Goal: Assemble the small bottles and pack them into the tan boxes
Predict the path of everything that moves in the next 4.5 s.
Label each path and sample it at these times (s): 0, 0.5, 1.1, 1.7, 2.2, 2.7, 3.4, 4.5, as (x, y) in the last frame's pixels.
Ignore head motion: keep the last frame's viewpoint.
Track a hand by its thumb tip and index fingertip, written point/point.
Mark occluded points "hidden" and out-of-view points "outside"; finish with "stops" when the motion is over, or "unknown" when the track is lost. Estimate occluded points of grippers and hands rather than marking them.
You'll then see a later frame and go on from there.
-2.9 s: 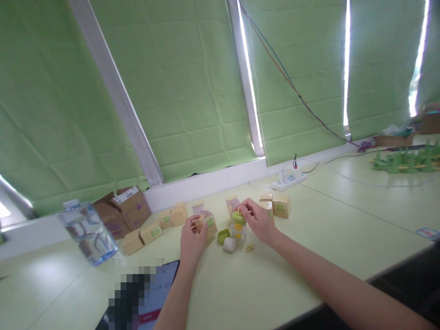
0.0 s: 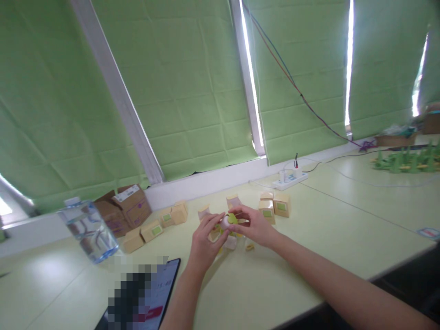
small white round insert: (226, 222) (224, 224) (226, 228) (222, 231) (220, 225) (201, 221) (202, 234) hidden
left hand: (227, 230)/(227, 216) (228, 231)/(228, 218) (229, 233)/(231, 223) (225, 235)/(225, 227) (225, 230)/(221, 222) (201, 219)/(202, 214) (207, 233)/(207, 233) (225, 225)/(221, 216)
right hand: (230, 228)/(228, 214) (230, 229)/(227, 214) (230, 228)/(223, 221) (228, 231)/(222, 225) (227, 238)/(222, 220) (230, 232)/(228, 216) (231, 233)/(234, 222) (231, 230)/(230, 212)

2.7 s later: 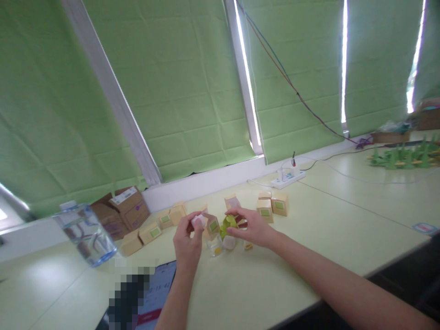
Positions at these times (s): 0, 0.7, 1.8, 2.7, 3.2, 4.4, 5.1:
green bottle base: (230, 223) (232, 224) (228, 219) (228, 223) (229, 220) (230, 226) (247, 254)
small white round insert: (199, 222) (200, 235) hidden hidden hidden hidden (205, 240)
left hand: (199, 220)/(200, 214) (206, 234)/(206, 233) (223, 226)/(219, 216) (222, 228)/(223, 221) (227, 230)/(226, 217) (233, 234)/(229, 223) (250, 264)/(244, 265)
right hand: (229, 232)/(226, 216) (229, 233)/(232, 222) (229, 230)/(228, 212) (229, 233)/(228, 226) (231, 222)/(229, 224) (235, 226)/(234, 230) (246, 222)/(249, 227)

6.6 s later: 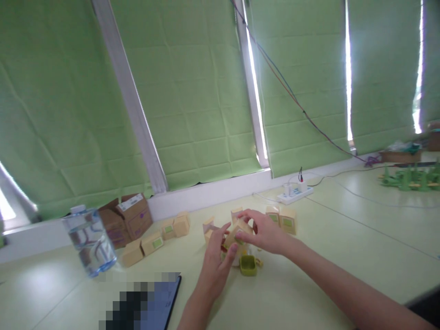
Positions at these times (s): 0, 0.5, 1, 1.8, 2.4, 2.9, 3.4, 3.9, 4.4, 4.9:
tan box with green label: (237, 235) (242, 244) (244, 249) (237, 241) (235, 243) (234, 242) (244, 245) (214, 232) (199, 243) (202, 243)
green bottle base: hidden hidden hidden hidden hidden hidden hidden (256, 222) (251, 227) (247, 235)
clear bottle cover with yellow spot: hidden hidden hidden hidden hidden hidden hidden (257, 235) (252, 240) (247, 245)
left hand: (234, 243)/(231, 225) (230, 240)/(233, 236) (232, 243)/(237, 241) (220, 232)/(229, 235) (220, 233)/(227, 234) (220, 233)/(226, 233) (235, 243)/(234, 230) (208, 232)/(199, 216) (198, 244)/(192, 237) (232, 243)/(226, 227)
right hand: (239, 235)/(239, 218) (245, 237)/(240, 228) (250, 250)/(235, 236) (246, 241)/(241, 241) (244, 243)/(241, 242) (243, 243)/(236, 239) (248, 229)/(247, 231) (259, 213)/(257, 217) (254, 218)/(253, 223) (249, 223)/(249, 230)

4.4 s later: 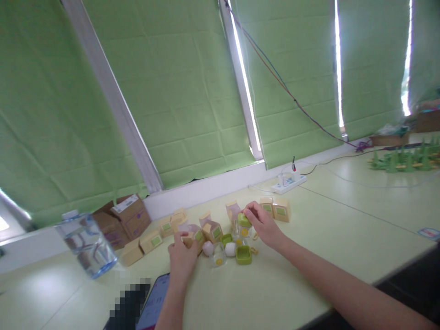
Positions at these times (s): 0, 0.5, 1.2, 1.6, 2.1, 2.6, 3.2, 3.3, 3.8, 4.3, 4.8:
green bottle base: (244, 220) (240, 227) (243, 220) (241, 222) (237, 229) (232, 229) (236, 231) (235, 230) (235, 231) stops
clear bottle cover with yellow spot: (244, 232) (240, 237) (233, 247) (234, 267) stops
small white round insert: hidden hidden hidden hidden hidden (226, 232) (231, 236) (231, 236) (228, 237) (219, 237) (219, 247)
left hand: (195, 240)/(188, 234) (226, 236)/(219, 222) (232, 248)/(228, 253) (238, 270)/(229, 276) (235, 243)/(230, 236) (229, 239)/(225, 226) (232, 242)/(232, 229) (234, 243)/(233, 228) (231, 241)/(232, 231) (218, 237)/(221, 227) (231, 240)/(232, 242)
right hand: (246, 210)/(246, 216) (241, 216)/(242, 222) (247, 210)/(245, 214) (244, 212)/(245, 217) (239, 219)/(238, 223) (238, 222)/(237, 229) (233, 237)/(229, 224) (233, 238)/(229, 225) (234, 235)/(229, 232) (233, 249)/(228, 227) (234, 247)/(231, 229)

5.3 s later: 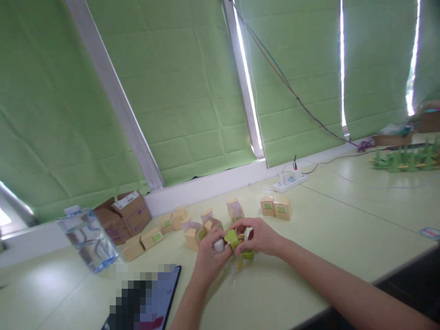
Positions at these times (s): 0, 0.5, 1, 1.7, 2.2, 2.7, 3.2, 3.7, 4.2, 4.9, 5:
green bottle base: (232, 238) (232, 239) (232, 237) (234, 239) (234, 240) (234, 239) (235, 239) (241, 224) (254, 217) (253, 226) (245, 235)
left hand: (235, 244)/(232, 245) (236, 245)/(233, 245) (233, 242)/(232, 244) (236, 245)/(234, 245) (237, 246)/(235, 249) (235, 244)/(235, 244) (234, 244)/(233, 245) (225, 238)/(225, 239) (223, 233)/(219, 237) (233, 242)/(233, 229) (235, 243)/(237, 232)
right hand: (235, 257)/(230, 232) (236, 258)/(231, 233) (234, 257)/(232, 232) (237, 257)/(232, 234) (238, 260)/(233, 235) (236, 256)/(231, 234) (237, 256)/(234, 233) (241, 238)/(242, 219) (251, 223)/(251, 216) (240, 227)/(239, 230) (235, 238)/(235, 244)

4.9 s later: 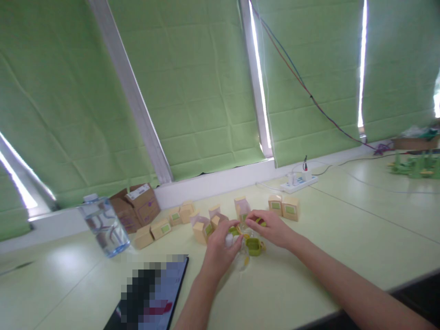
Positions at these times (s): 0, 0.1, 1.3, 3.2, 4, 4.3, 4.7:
tan box with green label: (276, 204) (276, 204) (276, 204) (250, 225) (237, 232) (239, 240) (242, 238)
green bottle base: (261, 223) (252, 231) (251, 232) hidden hidden hidden hidden
left hand: (240, 237)/(240, 224) (242, 238)/(244, 227) (247, 242)/(244, 224) (255, 257)/(238, 221) (239, 244)/(234, 223) (251, 252)/(245, 225) (253, 250)/(246, 225)
right hand: (248, 223)/(246, 226) (242, 233)/(242, 239) (243, 240)/(243, 241) (249, 230)/(248, 213) (250, 225)/(243, 221) (251, 240)/(239, 228) (257, 239)/(240, 227)

